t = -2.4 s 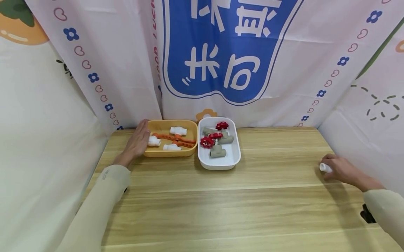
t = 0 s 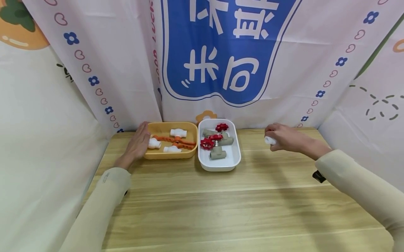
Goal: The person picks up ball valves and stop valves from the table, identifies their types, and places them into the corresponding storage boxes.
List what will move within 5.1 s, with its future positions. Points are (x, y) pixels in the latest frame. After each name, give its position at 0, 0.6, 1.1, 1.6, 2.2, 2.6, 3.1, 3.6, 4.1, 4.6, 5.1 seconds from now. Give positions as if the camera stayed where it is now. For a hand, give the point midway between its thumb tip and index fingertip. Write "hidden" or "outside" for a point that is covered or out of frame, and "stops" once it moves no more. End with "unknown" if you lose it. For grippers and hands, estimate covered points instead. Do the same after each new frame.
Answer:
white plastic ball valve: (271, 141) (260, 133) (249, 133) (234, 130) (221, 129) (210, 129) (199, 130) (187, 132) (178, 135) (175, 138) (177, 140)
right hand: (261, 143) (251, 136) (239, 135) (225, 134) (212, 133) (202, 133) (190, 133) (178, 136) (169, 138) stops

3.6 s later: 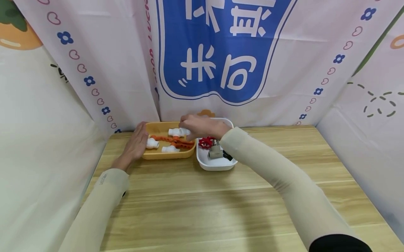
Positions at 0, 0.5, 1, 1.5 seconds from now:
white plastic ball valve: (185, 132) (176, 135) (172, 138) (175, 140)
right hand: (176, 136) (167, 138) stops

